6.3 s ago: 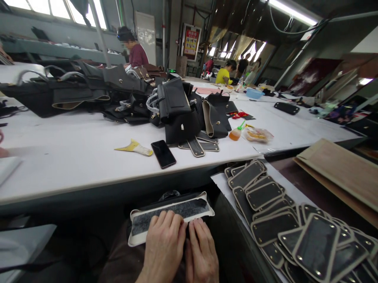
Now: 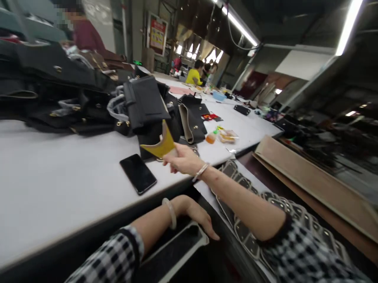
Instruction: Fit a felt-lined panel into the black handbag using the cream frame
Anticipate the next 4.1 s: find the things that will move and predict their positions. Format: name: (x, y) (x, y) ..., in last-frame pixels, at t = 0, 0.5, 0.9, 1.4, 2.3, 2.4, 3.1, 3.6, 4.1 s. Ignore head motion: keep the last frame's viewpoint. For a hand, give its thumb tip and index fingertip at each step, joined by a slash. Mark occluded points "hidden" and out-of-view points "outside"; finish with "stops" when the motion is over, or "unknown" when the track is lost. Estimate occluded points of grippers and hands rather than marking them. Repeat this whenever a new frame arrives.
black handbag with cream-edged base: hidden (175, 252) (177, 249) (179, 247) (181, 245) (183, 243) (179, 245) (169, 256) (169, 267)
yellow forked scraper tool: (165, 146) (226, 260) (215, 258) (213, 254) (208, 256) (208, 255) (208, 252) (193, 256) (230, 267)
right hand: (163, 159)/(163, 159) (226, 256)/(231, 263) (219, 254)/(220, 260) (218, 251)/(219, 258) (210, 252)/(213, 264) (207, 249)/(208, 265) (204, 245)/(213, 264) (192, 243)/(196, 273) (223, 258)/(206, 258)

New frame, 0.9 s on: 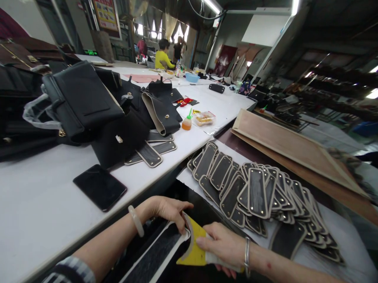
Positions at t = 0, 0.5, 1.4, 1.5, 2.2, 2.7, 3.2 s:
black handbag with cream-edged base: (157, 255) (158, 251) (160, 249) (163, 246) (158, 250) (144, 269) outside
yellow forked scraper tool: (198, 248) (195, 245) (191, 249) (190, 248) (189, 245) (173, 256) (212, 251)
left hand: (184, 240)/(193, 207) (184, 238)/(192, 205) (181, 236)/(193, 204) (179, 237)/(192, 203) (180, 238)/(195, 201) (188, 227)/(191, 205) (184, 239)/(189, 206)
right hand: (202, 241)/(203, 247) (200, 240)/(201, 247) (192, 243)/(196, 255) (188, 243)/(191, 258) (184, 240)/(194, 256) (171, 243)/(178, 271) (202, 248)/(190, 249)

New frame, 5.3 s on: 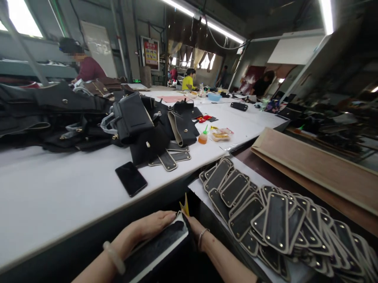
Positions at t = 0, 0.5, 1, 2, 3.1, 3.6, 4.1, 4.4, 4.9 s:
black handbag with cream-edged base: (155, 252) (156, 245) (148, 255) (153, 249) (171, 227) (164, 235) (156, 245) (150, 252) (153, 250)
yellow forked scraper tool: (185, 208) (193, 208) (201, 207) (186, 208) (187, 214) (184, 213) (187, 226) (197, 230) (191, 204)
left hand: (179, 214)/(183, 222) (178, 211)/(185, 214) (177, 213)/(181, 224) (174, 213)/(171, 193) (175, 216)/(179, 212) unknown

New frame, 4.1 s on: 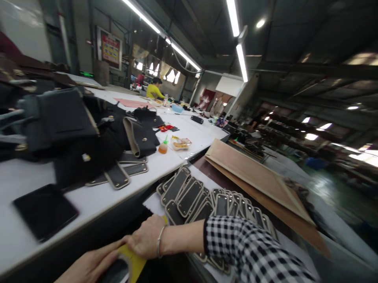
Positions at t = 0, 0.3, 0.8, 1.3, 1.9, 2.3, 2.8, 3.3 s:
yellow forked scraper tool: (137, 258) (148, 260) (143, 227) (135, 228) outside outside outside outside
right hand: (125, 245)/(135, 243) (141, 233)/(152, 254) (134, 228)/(129, 234) (126, 242)/(128, 242) outside/(75, 282) outside unknown

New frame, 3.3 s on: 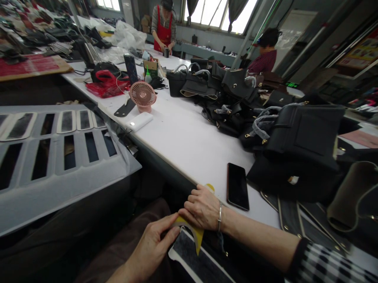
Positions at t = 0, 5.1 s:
black handbag with cream-edged base: (198, 261) outside
left hand: (181, 229)/(186, 213) (206, 217)/(208, 232)

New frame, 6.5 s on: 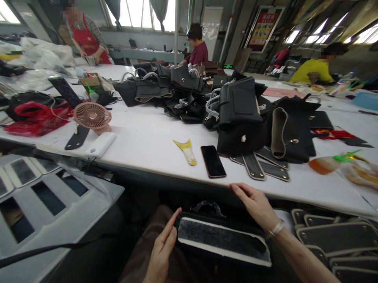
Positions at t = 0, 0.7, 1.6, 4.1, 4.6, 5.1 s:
black handbag with cream-edged base: (222, 240) (220, 242) (207, 237) hidden (221, 216) (218, 221)
black felt-lined studded panel: hidden hidden hidden outside (256, 266) (221, 249)
left hand: (175, 225)/(179, 211) (180, 220)/(187, 213) (187, 209)/(190, 207) unknown
right hand: (231, 186)/(226, 188) (253, 216)/(241, 222) (266, 229)/(251, 224) outside outside/(353, 277) (278, 256)/(278, 269)

